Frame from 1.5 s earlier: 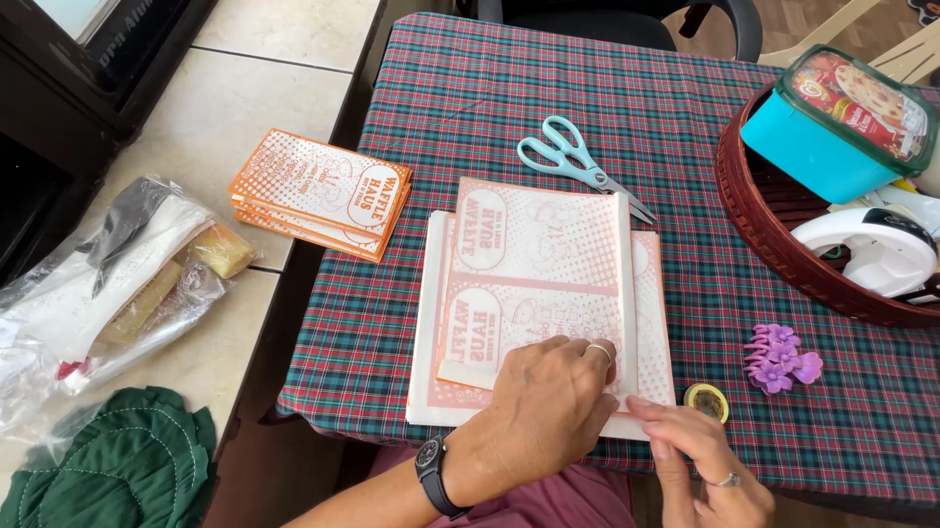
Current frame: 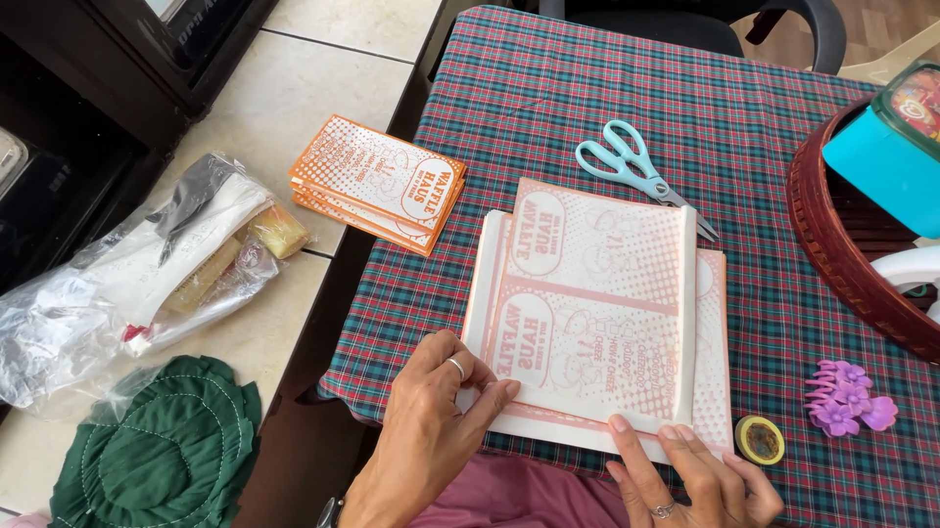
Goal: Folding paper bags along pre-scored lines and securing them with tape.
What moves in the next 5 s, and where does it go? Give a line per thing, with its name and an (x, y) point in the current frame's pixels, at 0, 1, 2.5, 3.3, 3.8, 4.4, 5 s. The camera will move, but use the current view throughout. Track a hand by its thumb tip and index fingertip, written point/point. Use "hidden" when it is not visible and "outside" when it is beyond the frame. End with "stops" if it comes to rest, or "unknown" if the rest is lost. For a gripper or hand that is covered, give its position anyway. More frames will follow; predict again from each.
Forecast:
left hand: (509, 382)/(485, 391) (522, 426)/(539, 398) (712, 470)/(683, 460) (519, 426)/(534, 379) (591, 461)/(591, 410) (624, 463)/(622, 426) (622, 461)/(629, 417)
right hand: (617, 454)/(622, 423) (634, 457)/(613, 428) (647, 472)/(632, 462) (644, 448)/(619, 431) (695, 467)/(687, 442) (707, 477)/(687, 451) (700, 479)/(684, 445)

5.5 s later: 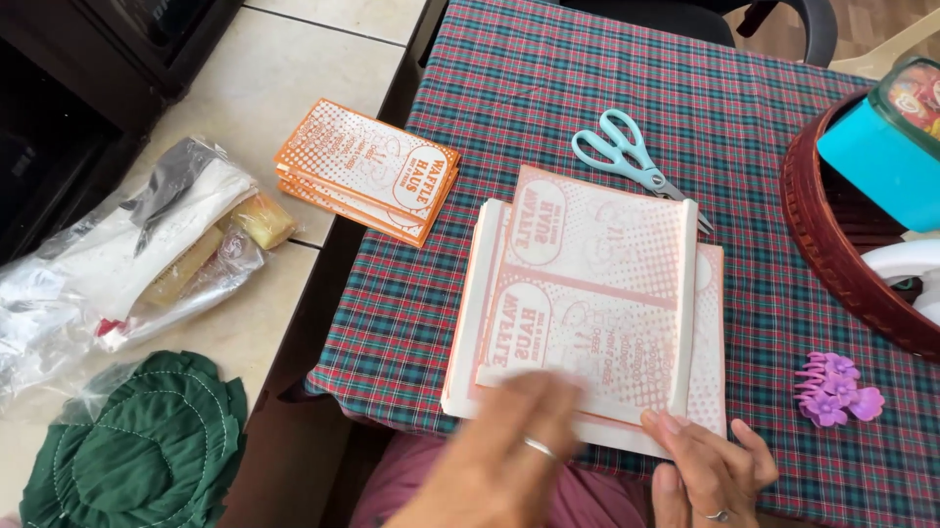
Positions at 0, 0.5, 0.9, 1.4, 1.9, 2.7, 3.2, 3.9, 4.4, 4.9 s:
orange and white Waffle Haus paper bag sheet: (590, 287) (595, 293) (599, 297) (604, 296) (595, 302) (605, 350) (569, 431) (613, 514) (578, 515) (591, 516)
small round yellow tape roll: hidden (613, 431) (694, 443) (700, 431) (780, 428) (770, 437) stops
left hand: (550, 435)/(571, 387) (596, 457)/(585, 404) (597, 448)/(590, 402) (593, 445)/(589, 403) (599, 456)/(574, 412) (691, 481)/(690, 487) outside (628, 462)/(632, 448) (588, 452)/(582, 446) (592, 473)/(582, 459)
right hand: (667, 471)/(662, 424) (609, 451)/(626, 423) (679, 443)/(699, 436) (687, 435)/(713, 424) (755, 417)/(783, 414) (810, 445)/(811, 429) (688, 458)/(682, 414) outside/(666, 513) outside outside

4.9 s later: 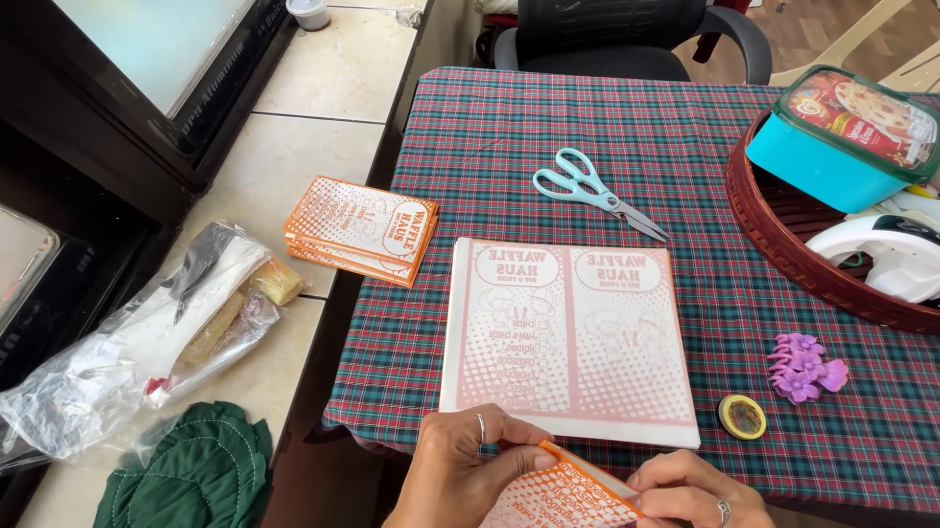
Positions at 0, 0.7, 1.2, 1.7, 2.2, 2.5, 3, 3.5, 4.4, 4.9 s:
orange and white Waffle Haus paper bag sheet: (561, 499) (566, 514) (574, 304) (563, 329) (560, 329) (561, 329) (564, 323) stops
small round yellow tape roll: (742, 417) (742, 417) (742, 417) (742, 417) (742, 417) (742, 417) (737, 414) (683, 396) (677, 405) (624, 366)
left hand: (552, 456)/(544, 446) (559, 483)/(558, 480) (539, 419)/(542, 416) (510, 418)/(525, 409) (526, 414)/(524, 409) (531, 394)/(524, 403) (526, 394)/(534, 371) (528, 395)/(534, 373) (521, 391)/(543, 374) (533, 416)/(583, 401)
right hand: (634, 521)/(634, 521) (627, 508)/(629, 483) (627, 404)/(631, 406) (604, 421)/(593, 409) (607, 422)/(591, 409) (605, 420)/(591, 408) (696, 400)/(700, 379) (648, 402)/(667, 377) (643, 400)/(655, 387) (599, 373)/(606, 350)

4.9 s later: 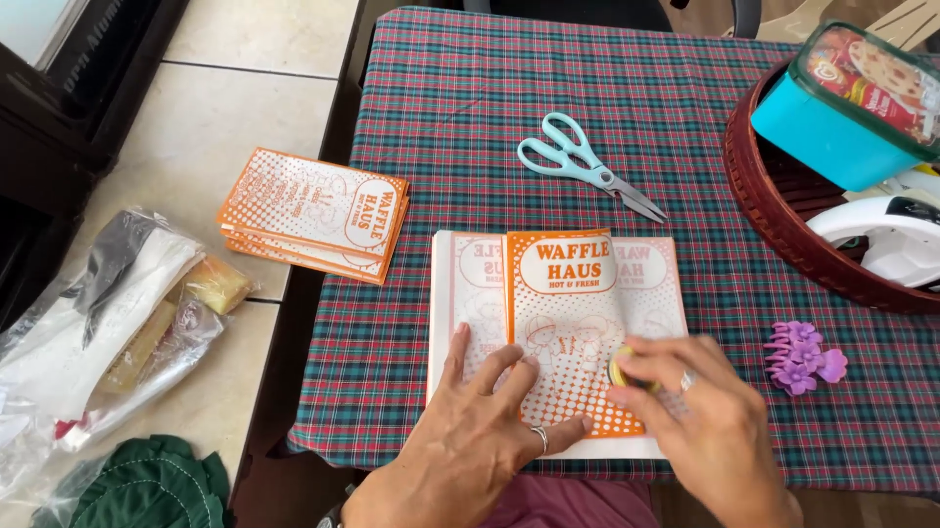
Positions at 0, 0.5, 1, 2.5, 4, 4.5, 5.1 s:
orange and white Waffle Haus paper bag sheet: (571, 331) (579, 349) (583, 366) (558, 331) (318, 212) stops
small round yellow tape roll: (627, 368) (627, 363) (627, 266) (692, 375) (733, 379) stops
orange and white Waffle Haus paper bag sheet: (479, 301) (479, 301) (479, 301) (479, 301) (479, 301) (573, 339) (575, 343)
left hand: (538, 441)/(593, 422) (517, 442)/(569, 411) (522, 457)/(565, 432) (537, 436)/(566, 397) (433, 408)/(397, 340) (469, 463)/(438, 412) (472, 464)/(442, 411)
right hand: (612, 391)/(620, 365) (610, 389)/(618, 359) (604, 290)/(619, 273) (672, 385)/(684, 373) (733, 405)/(750, 377) (671, 455)/(716, 404) (668, 462)/(721, 390)

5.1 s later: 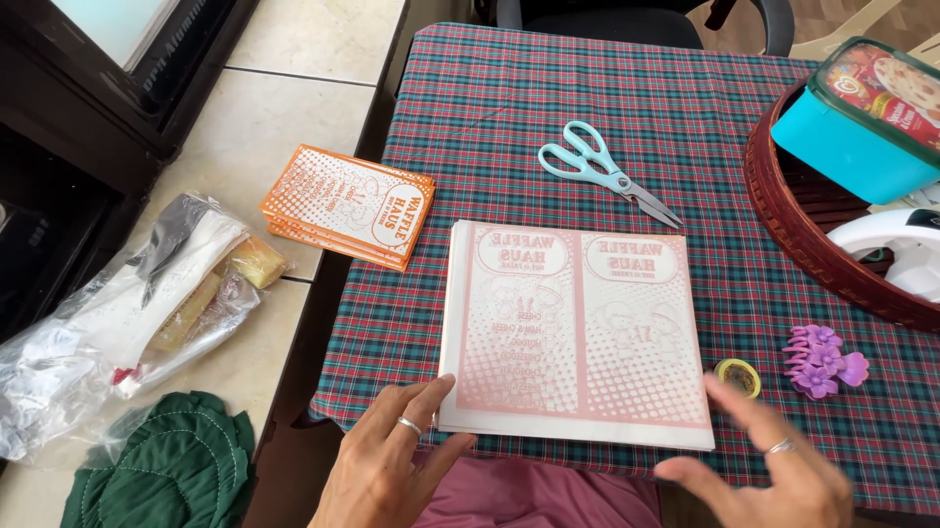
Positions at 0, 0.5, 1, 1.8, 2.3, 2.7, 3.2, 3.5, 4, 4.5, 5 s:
left hand: (472, 434)/(446, 379) (485, 433)/(445, 352) (480, 383)/(431, 304) (607, 468)/(583, 372) (635, 439)/(622, 381) (555, 462)/(495, 378) (463, 432)/(440, 396) (459, 429)/(447, 404) (458, 428)/(446, 403) (457, 426)/(445, 406) (458, 428)/(444, 413)
right hand: (661, 447)/(716, 379) (557, 283)/(571, 220) (682, 308)/(699, 272) (666, 244)/(668, 215) (648, 232)/(641, 246) (698, 330)/(710, 260) (700, 476)/(701, 387) (693, 451)/(690, 396) (689, 442)/(693, 399) (682, 443)/(690, 414) (683, 445)/(689, 417)

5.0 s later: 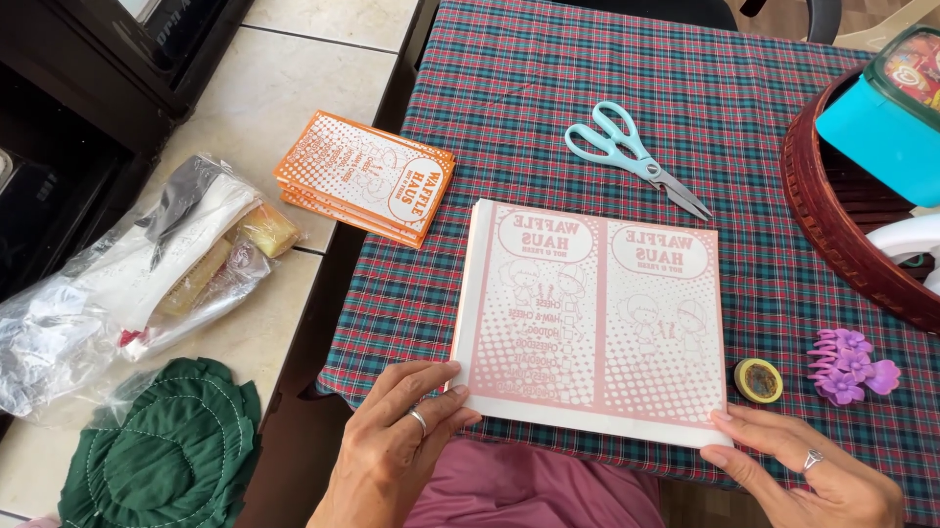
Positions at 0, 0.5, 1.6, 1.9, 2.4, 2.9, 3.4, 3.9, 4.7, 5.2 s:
left hand: (477, 412)/(464, 396) (477, 409)/(465, 400) (474, 403)/(464, 399) (473, 402)/(462, 395) (478, 409)/(463, 394) (471, 390)/(459, 387) (462, 417)/(455, 383) (469, 405)/(456, 395) (469, 384)/(459, 387) (469, 378)/(457, 392)
right hand: (707, 444)/(716, 416) (709, 437)/(717, 417) (593, 429)/(600, 407) (589, 426)/(600, 407) (586, 414)/(598, 405) (582, 414)/(596, 407) (584, 414)/(593, 406) (584, 413)/(594, 405) (590, 414)/(596, 404) (593, 410)/(594, 399)

